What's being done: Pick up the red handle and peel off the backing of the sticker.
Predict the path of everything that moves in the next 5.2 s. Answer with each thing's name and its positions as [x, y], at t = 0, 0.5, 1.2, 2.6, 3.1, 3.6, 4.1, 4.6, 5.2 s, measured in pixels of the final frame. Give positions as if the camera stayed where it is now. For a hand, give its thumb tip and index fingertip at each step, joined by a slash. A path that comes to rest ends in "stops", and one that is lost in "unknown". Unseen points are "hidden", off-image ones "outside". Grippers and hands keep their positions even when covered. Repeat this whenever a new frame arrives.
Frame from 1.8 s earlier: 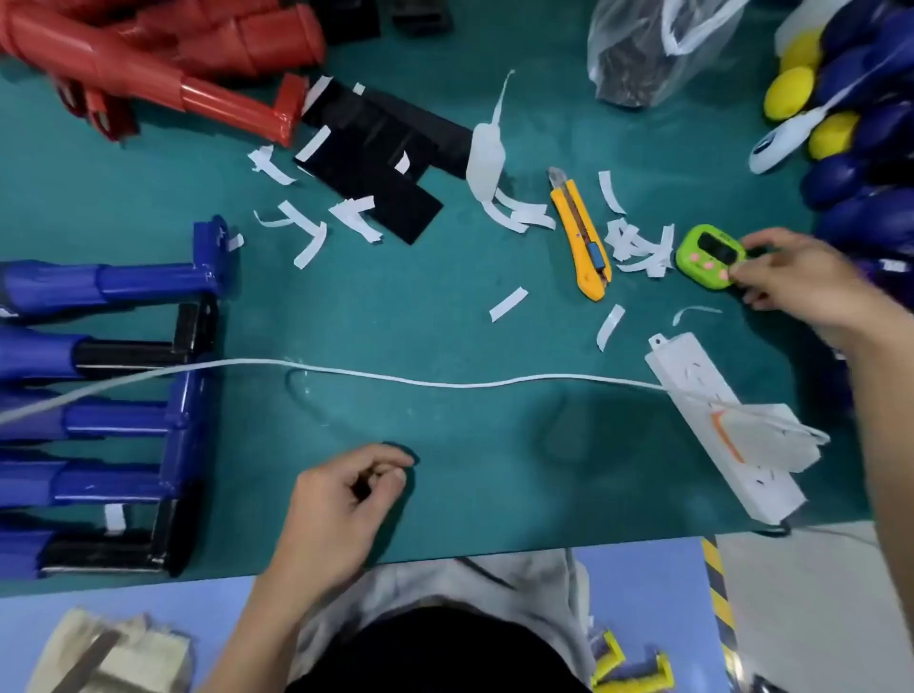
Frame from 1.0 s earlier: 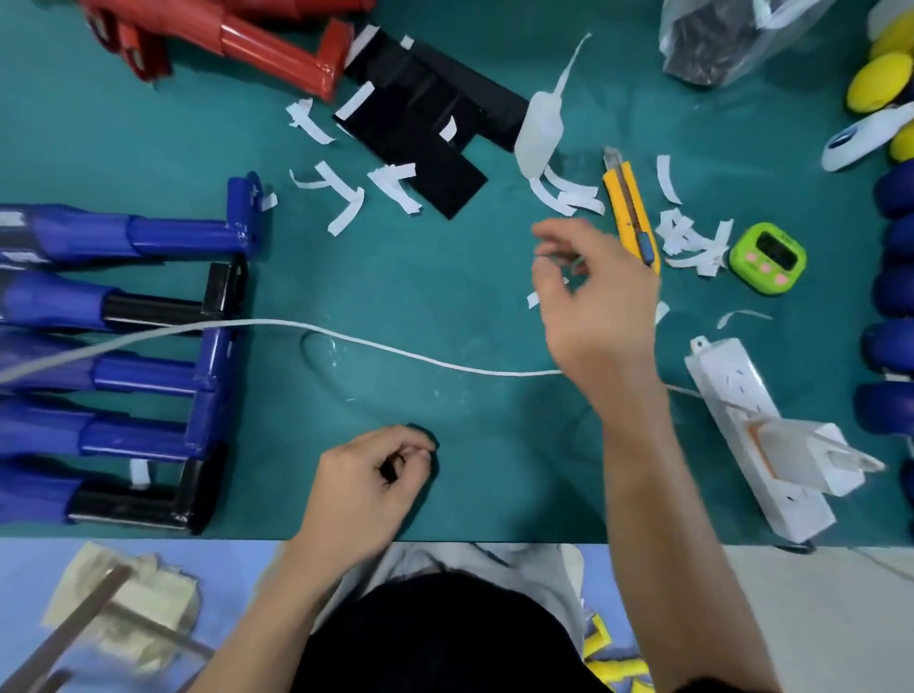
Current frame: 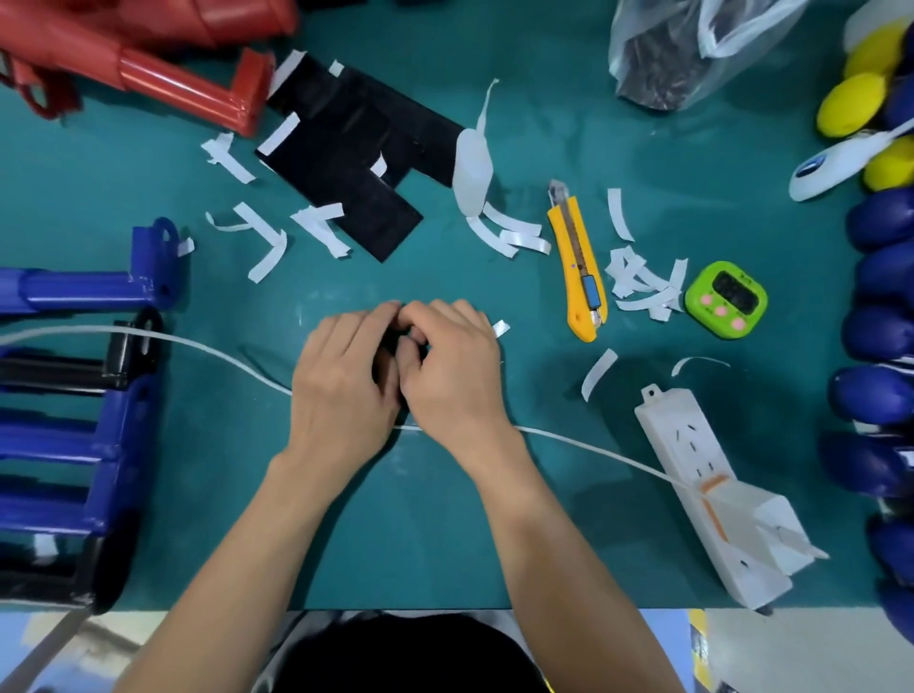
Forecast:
red plastic handle: [100, 60] [100, 60] [100, 60] [424, 289] [428, 285] [412, 279] [405, 268] [402, 269] [398, 255]
stack of black ProTaper stickers: outside outside outside outside outside outside outside outside [270, 245]
left hand: [386, 341]/[387, 307] [377, 352]/[391, 312] [320, 267]/[313, 194] [319, 268]/[311, 246] [364, 285]/[351, 249] [363, 245]/[375, 265] [360, 245]/[373, 257] [358, 239]/[371, 253] [260, 226]/[273, 189]
right hand: [416, 341]/[407, 339] [417, 340]/[408, 338] [361, 242]/[334, 217] [484, 317]/[467, 270] [431, 309]/[445, 257] outside outside outside [340, 302]/[300, 229]

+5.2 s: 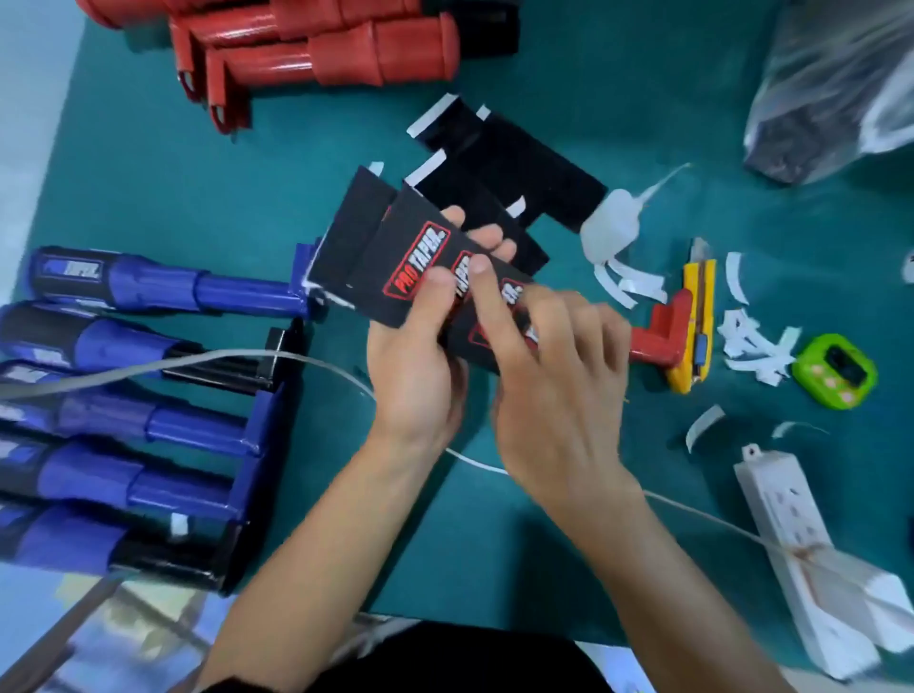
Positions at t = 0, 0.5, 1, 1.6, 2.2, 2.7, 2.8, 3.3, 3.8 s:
red plastic handle: [640, 343] [640, 343] [580, 328] [572, 338] [560, 336] stops
stack of black ProTaper stickers: [426, 274] [519, 311] [666, 163] [674, 198] stops
single black sticker: hidden hidden hidden [679, 210] [565, 406] [509, 434] [509, 443] [520, 460] [515, 462]
white backing strip: hidden hidden hidden hidden [556, 328] [513, 368] [524, 378] [526, 376] [517, 377]
left hand: [456, 269]/[465, 234] [564, 323]/[565, 298] [490, 280]/[490, 284] [479, 286]/[481, 306] [550, 359]/[576, 356] [504, 370]/[507, 381] [499, 364]/[503, 387] [514, 374]/[515, 376] [512, 373]/[508, 381]
right hand: [505, 341]/[489, 274] [555, 416]/[547, 306] [657, 201]/[697, 129] [729, 210]/[701, 196] [579, 438]/[575, 424] [536, 392]/[537, 406] [534, 399]/[545, 418] [533, 395]/[523, 401] [532, 395]/[520, 404]

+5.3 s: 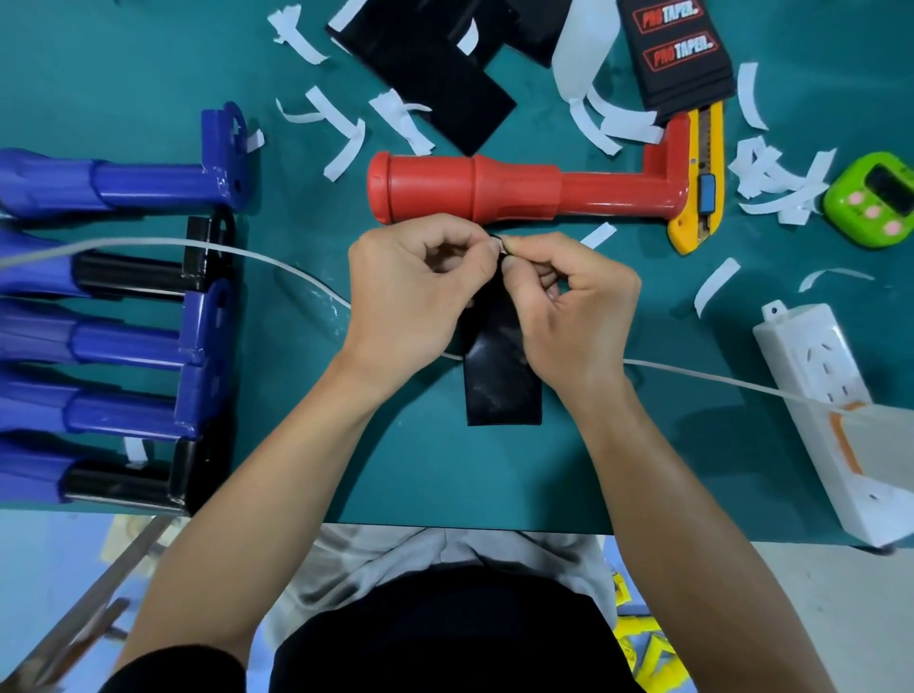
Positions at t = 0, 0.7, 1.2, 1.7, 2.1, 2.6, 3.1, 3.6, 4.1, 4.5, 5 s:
white backing strip: [497, 243] [496, 249] [495, 250] [493, 250] [498, 258] [496, 259] [495, 254] [492, 262] [492, 255] [491, 259] [495, 248]
left hand: [484, 241]/[493, 255] [480, 255]/[497, 247] [479, 251]/[483, 243] [481, 242]/[493, 230] [489, 250]/[494, 241] [484, 254]/[492, 244] [488, 248]/[492, 238] [482, 257]/[496, 245] [487, 254]/[496, 242] [476, 264]/[489, 252] [481, 248]/[489, 234]
right hand: [516, 262]/[500, 250] [511, 264]/[494, 265] [509, 265]/[493, 266] [511, 266]/[494, 264] [517, 267]/[501, 267] [512, 274]/[493, 273] [505, 268]/[489, 265] [502, 276]/[486, 280] [505, 271]/[489, 275] [506, 274]/[488, 280] [502, 263]/[490, 258]

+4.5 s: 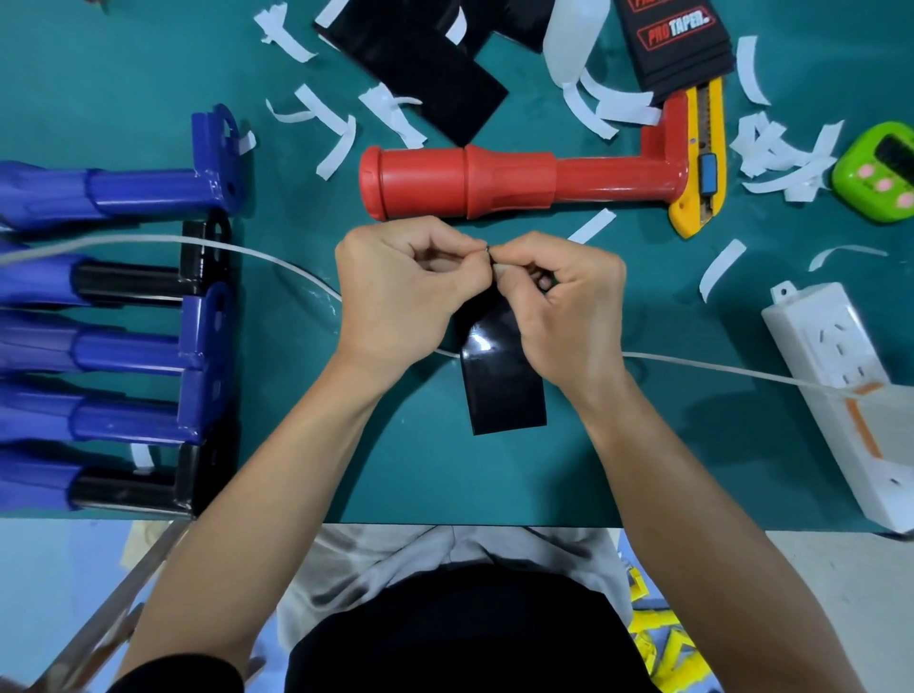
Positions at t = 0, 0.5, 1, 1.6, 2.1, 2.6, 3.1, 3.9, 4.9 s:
white backing strip: [488, 251] [492, 240] [480, 238] [483, 234] [479, 243] [477, 241] [477, 243] [477, 247] [465, 255]
left hand: [474, 257]/[486, 245] [478, 240]/[484, 225] [464, 245]/[472, 247] [460, 233]/[464, 230] [464, 249]/[469, 252] [462, 247]/[479, 242] [478, 233]/[487, 240] [461, 264]/[478, 263] [491, 247]/[485, 206]
right hand: [505, 267]/[486, 273] [501, 255]/[487, 251] [500, 257]/[483, 257] [496, 255]/[482, 252] [497, 256]/[485, 249] [491, 258]/[477, 252] [512, 249]/[498, 242] [503, 262]/[486, 252] [507, 242]/[495, 252]

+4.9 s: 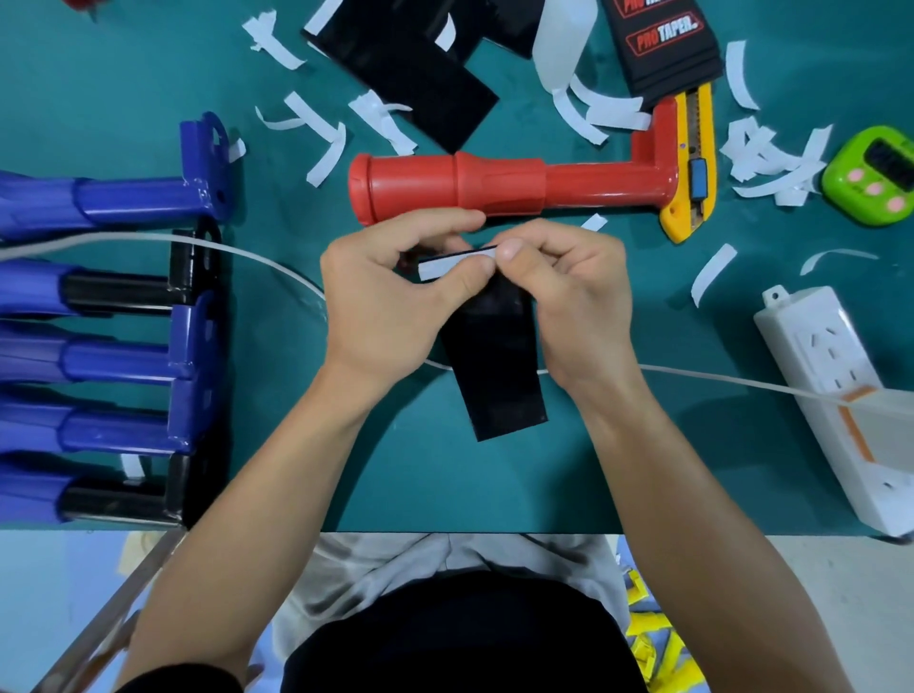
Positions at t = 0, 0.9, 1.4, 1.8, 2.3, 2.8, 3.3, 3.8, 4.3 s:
white backing strip: [454, 263] [515, 229] [513, 227] [511, 224] [513, 225] [506, 223] stops
left hand: [481, 255]/[474, 213] [466, 258]/[475, 239] [461, 261]/[470, 246] [468, 260]/[478, 239] [473, 260]/[485, 241] [476, 254]/[488, 236] [471, 258]/[479, 241] [475, 265]/[484, 252] [478, 263]/[482, 250]

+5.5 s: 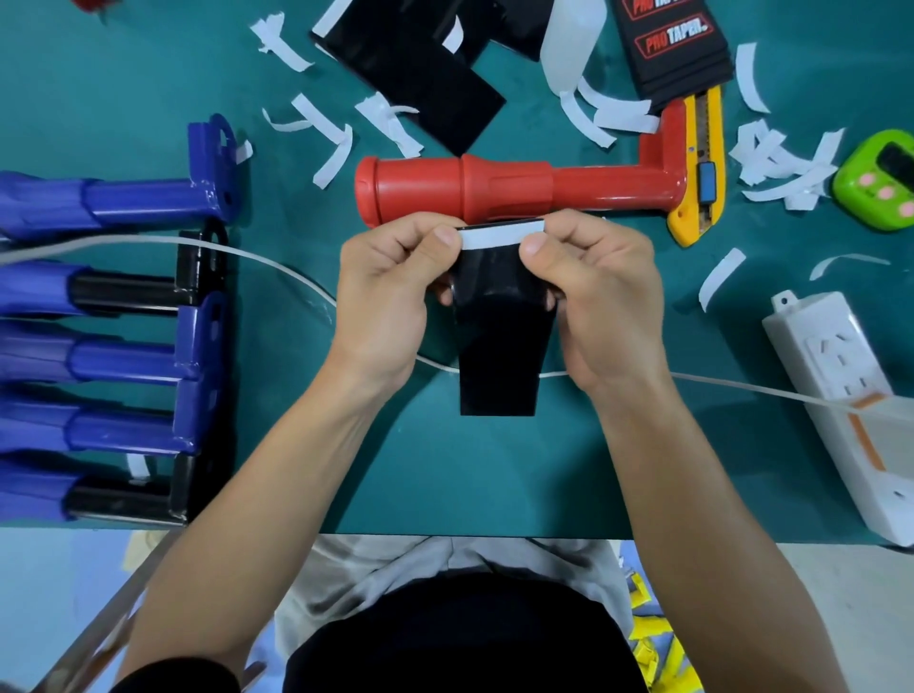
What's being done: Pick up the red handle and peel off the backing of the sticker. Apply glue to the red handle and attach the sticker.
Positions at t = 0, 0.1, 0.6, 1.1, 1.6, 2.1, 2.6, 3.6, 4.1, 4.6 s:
single black sticker: [501, 319] [506, 318] [510, 335] [515, 353] [513, 353] [517, 354] [510, 357] [519, 319] [495, 356] [495, 359]
white backing strip: [501, 234] [505, 232] [487, 243] [483, 263] [481, 266] [483, 262] [477, 269] [431, 229] [239, 119] [242, 123]
left hand: [455, 233]/[483, 248] [451, 232]/[475, 234] [453, 231]/[457, 246] [454, 257]/[461, 266] [450, 265]/[460, 270] [458, 261]/[465, 263] [452, 270]/[460, 273] [396, 223]/[418, 221] [332, 191]/[299, 133] [411, 242]/[379, 152]
right hand: [520, 245]/[526, 266] [524, 243]/[524, 265] [495, 274]/[489, 270] [501, 280]/[487, 290] [495, 282]/[478, 287] [501, 276]/[481, 276] [503, 281]/[489, 296] [518, 259]/[509, 269] [493, 287]/[504, 279] [549, 48]/outside

